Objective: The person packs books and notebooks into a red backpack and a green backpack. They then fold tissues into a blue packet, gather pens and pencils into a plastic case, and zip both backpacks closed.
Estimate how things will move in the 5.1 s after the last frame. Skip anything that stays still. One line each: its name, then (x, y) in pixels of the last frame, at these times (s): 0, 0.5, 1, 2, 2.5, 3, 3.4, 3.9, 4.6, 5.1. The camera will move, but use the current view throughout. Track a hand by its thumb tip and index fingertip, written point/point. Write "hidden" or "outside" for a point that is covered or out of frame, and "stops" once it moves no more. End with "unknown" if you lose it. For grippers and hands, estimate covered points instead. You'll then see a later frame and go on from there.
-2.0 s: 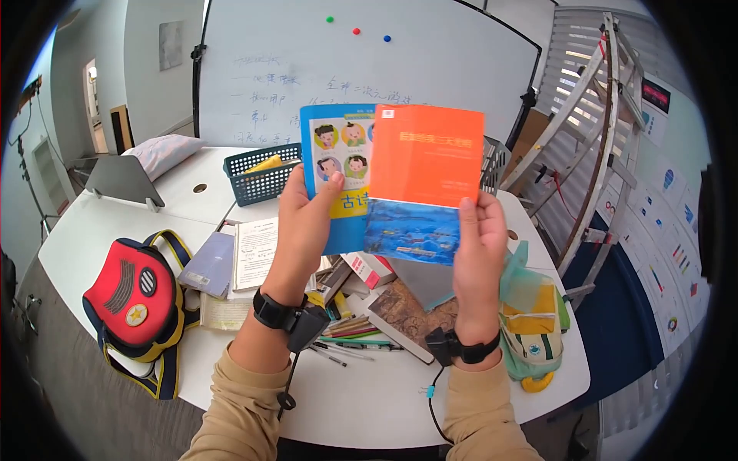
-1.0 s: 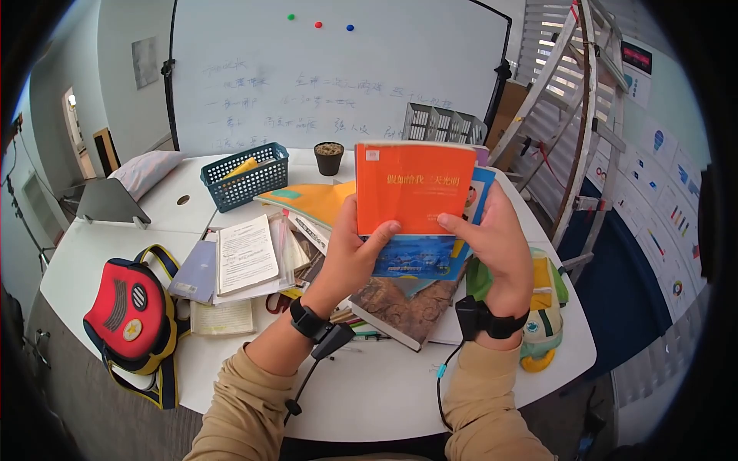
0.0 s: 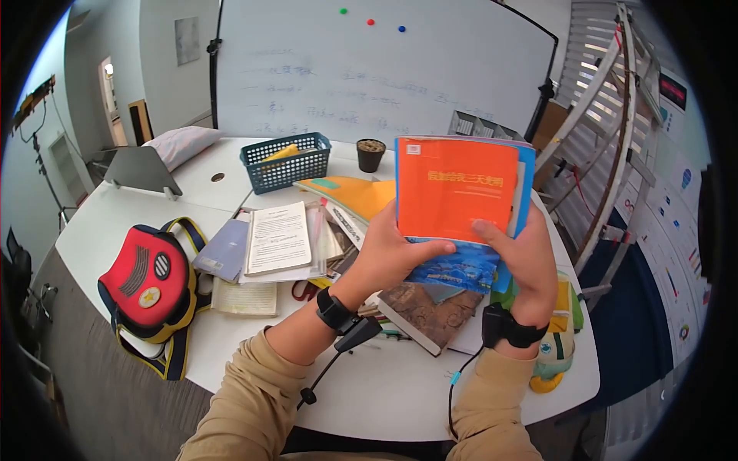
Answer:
orange and blue paperback book: (453, 213) (464, 210) (457, 210) (452, 218) (455, 216) (419, 216) (408, 213) (292, 187) (276, 225) (276, 225)
blue picture book with cartoon faces: (521, 196) (532, 188) (520, 186) (511, 195) (514, 191) (479, 196) (472, 180) (445, 202) (418, 207) (314, 206)
small open book with lavender cover: (266, 241) (266, 241) (272, 238) (206, 253) (221, 254) stops
clear sleeve of white papers: (316, 244) (316, 244) (316, 244) (280, 241) (287, 240) (269, 282) stops
left hand: (454, 247)/(437, 201) (308, 197)/(287, 187) (274, 240)/(252, 223) (271, 241)/(252, 239) (264, 233)/(250, 227) (324, 195)/(322, 197) (384, 225)/(364, 205) (270, 184)/(261, 174) (361, 181)/(372, 192) (289, 199)/(284, 194)
right hand: (476, 221)/(488, 184) (491, 209)/(501, 184) (484, 207)/(496, 183) (475, 217)/(485, 191) (475, 216)/(485, 192) (439, 214)/(447, 186) (451, 188)/(444, 185) (497, 177)/(475, 176) (477, 179)/(449, 175) (511, 175)/(477, 180)

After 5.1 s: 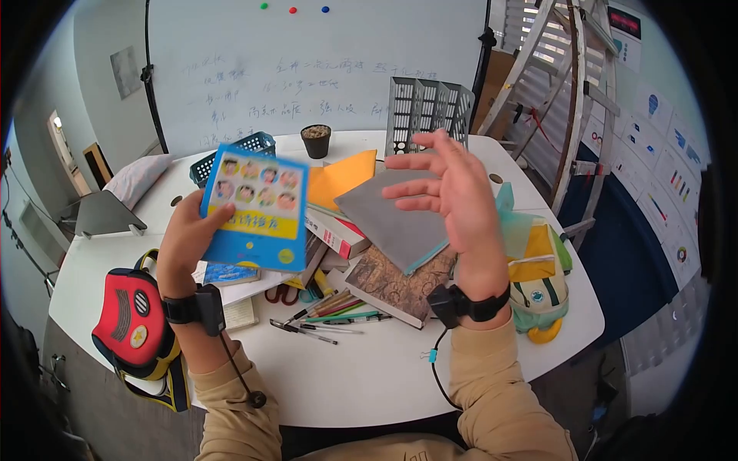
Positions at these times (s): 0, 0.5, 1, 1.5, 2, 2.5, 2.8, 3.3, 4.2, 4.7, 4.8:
blue picture book with cartoon faces: (255, 209) (243, 239) (231, 256) stops
white book with red and black squares: (337, 232) (337, 232) (337, 232) (324, 222) (315, 209) (224, 163) (197, 111) (191, 135) (236, 152) (215, 151) (211, 151)
grey fabric document pouch: (394, 217) (394, 217) (394, 217) (394, 217) (424, 193) (406, 197) (385, 215) stops
left hand: (232, 207)/(228, 204) (229, 230)/(210, 242) (291, 225)/(279, 230) (345, 228)/(311, 227) (295, 195)/(275, 195) (172, 181)/(176, 178) (139, 173)/(153, 157) (150, 175)/(166, 161) (176, 170)/(190, 163) (161, 172)/(174, 162) (158, 172)/(171, 162)
right hand: (445, 127)/(413, 141) (519, 126)/(495, 127) (491, 142)/(474, 148) (404, 276)/(417, 250) (455, 225)/(458, 225) (450, 224)/(455, 223) (419, 245)/(427, 237) (333, 330)/(336, 311) (443, 304)/(471, 287) (383, 298)/(393, 281) (362, 299)/(370, 276)

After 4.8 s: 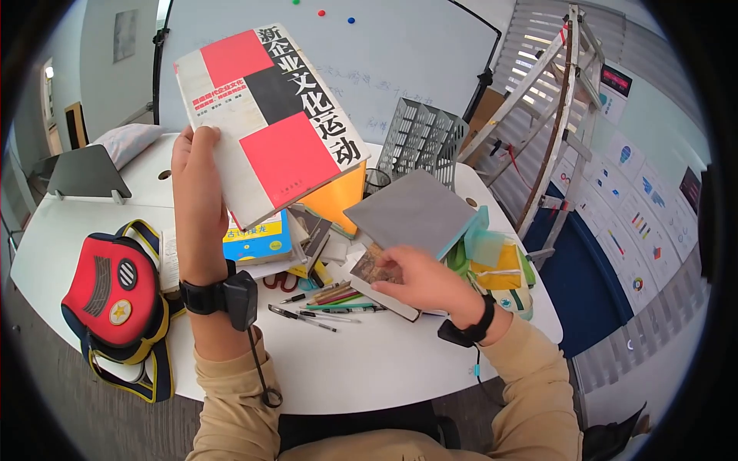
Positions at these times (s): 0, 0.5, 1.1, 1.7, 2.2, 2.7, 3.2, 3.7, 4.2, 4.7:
white book with red and black squares: (271, 123) (264, 121) (260, 120) (259, 117) (277, 114) (308, 89) (435, 117) (432, 149) (345, 80) (580, 184)
dark Bloody Harvest book with lotus cover: (311, 239) (309, 237) (309, 221) (414, 131) (363, 124) (369, 136) (435, 191) (422, 221) (410, 164) (601, 255)
left hand: (213, 128)/(219, 123) (209, 127)/(213, 121) (208, 126)/(213, 119) (208, 129)/(209, 124) (272, 133)/(266, 119) (345, 158)/(315, 122) (409, 220)/(391, 168) (410, 245)/(393, 186) (382, 187)/(389, 173) (480, 323)/(492, 293)
right hand: (376, 285)/(381, 266) (308, 234)/(307, 244) (318, 203)/(319, 215) (466, 145)/(448, 146) (392, 190)/(394, 170) (365, 205)/(369, 188) (446, 230)/(452, 178) (441, 237)/(451, 184) (445, 206)/(447, 164) (612, 288)/(603, 272)

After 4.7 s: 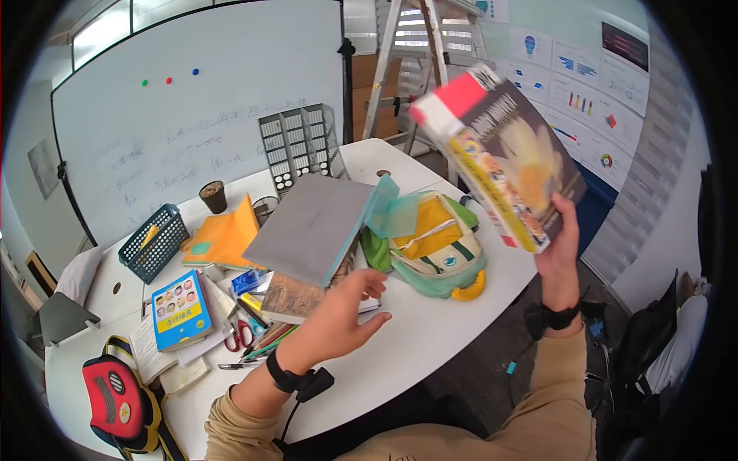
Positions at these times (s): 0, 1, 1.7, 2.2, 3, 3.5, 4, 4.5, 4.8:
white book with red and black squares: (453, 101) (498, 250) (480, 295) (457, 294) (465, 269) (470, 273) (475, 267) hidden hidden
dark Bloody Harvest book with lotus cover: (515, 167) (545, 281) (498, 261) (481, 260) (467, 243) (467, 250) (465, 250) hidden hidden
green and yellow backpack: (431, 245) (446, 239) (443, 239) (434, 241) (438, 241) (440, 244) (433, 243) (429, 240) (433, 247)
left hand: (387, 314)/(383, 278) (436, 266)/(434, 261) (445, 221)/(443, 215) (447, 221)/(445, 215) (447, 224)/(445, 219) (446, 223)/(444, 218) (449, 227)/(448, 222) (426, 263)/(430, 253) (325, 293)/(327, 284)
right hand: (554, 196)/(537, 182) (581, 291)/(564, 289) (533, 261)/(515, 270) (499, 255)/(483, 266) (474, 254)/(479, 269) (469, 280)/(492, 252) (466, 275)/(485, 241) (435, 292)/(434, 264) (412, 278)/(419, 264)

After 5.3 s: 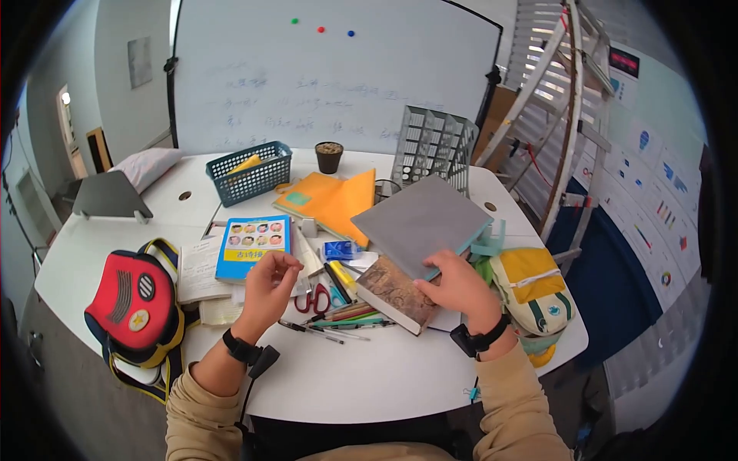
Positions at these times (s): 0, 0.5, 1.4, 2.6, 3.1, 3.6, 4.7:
grey fabric document pouch: (422, 224) (430, 176) (261, 159) (247, 227) (198, 214) (199, 200) (294, 146)
yellow fabric document pouch: (332, 202) (332, 202) (332, 202) (335, 131) (276, 217) (263, 204) (320, 241)
left hand: (295, 269)/(294, 266) (308, 279)/(303, 266) (223, 238)/(220, 228) (212, 235)/(213, 226) (208, 228)/(210, 224) (220, 234)/(215, 221) (251, 208)/(260, 186)
right hand: (421, 283)/(429, 266) (466, 186)/(459, 185) (394, 184)/(388, 196) (397, 137)/(386, 135) (331, 203)/(324, 203) (330, 192)/(322, 189) (344, 233)/(384, 127)

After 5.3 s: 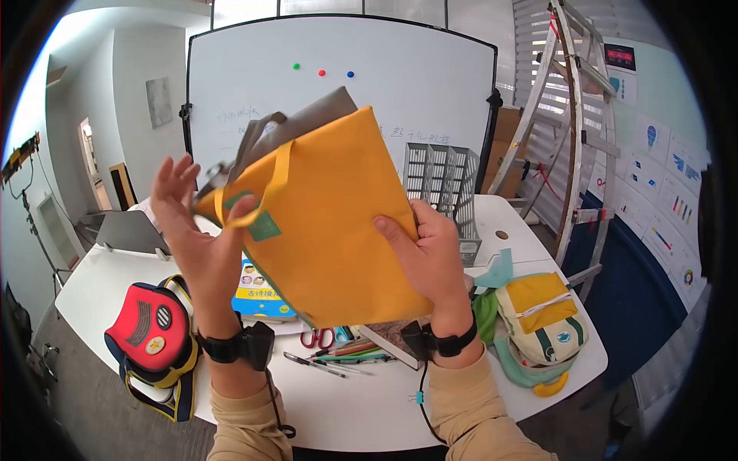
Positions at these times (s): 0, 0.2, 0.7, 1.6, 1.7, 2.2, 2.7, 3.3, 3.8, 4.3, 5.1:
grey fabric document pouch: (302, 121) (341, 99) (336, 104) (363, 119) (353, 141) (343, 194) (332, 206) (319, 300) (331, 264) (309, 253) (330, 271)
yellow fabric document pouch: (323, 221) (316, 222) (327, 219) (338, 234) (337, 244) (330, 287) (319, 300) (315, 356) (326, 332) (307, 329) (316, 336)
left hand: (251, 196)/(174, 157) (251, 200)/(250, 186) (270, 197)/(264, 186) (277, 199)/(290, 195) (285, 208)/(296, 202) (294, 243)/(292, 214) (279, 239)/(275, 219) (281, 320)/(267, 291) (292, 290)/(286, 259) (292, 285)/(289, 258) (265, 286)/(268, 251)
right hand: (378, 217)/(383, 220) (377, 211)/(378, 215) (392, 217)/(395, 205) (427, 199)/(415, 200) (432, 196)/(415, 190) (435, 212)/(431, 199) (418, 241)/(438, 181) (437, 307)/(427, 277) (440, 246)/(447, 209) (388, 301)/(397, 246) (412, 257)/(410, 212)

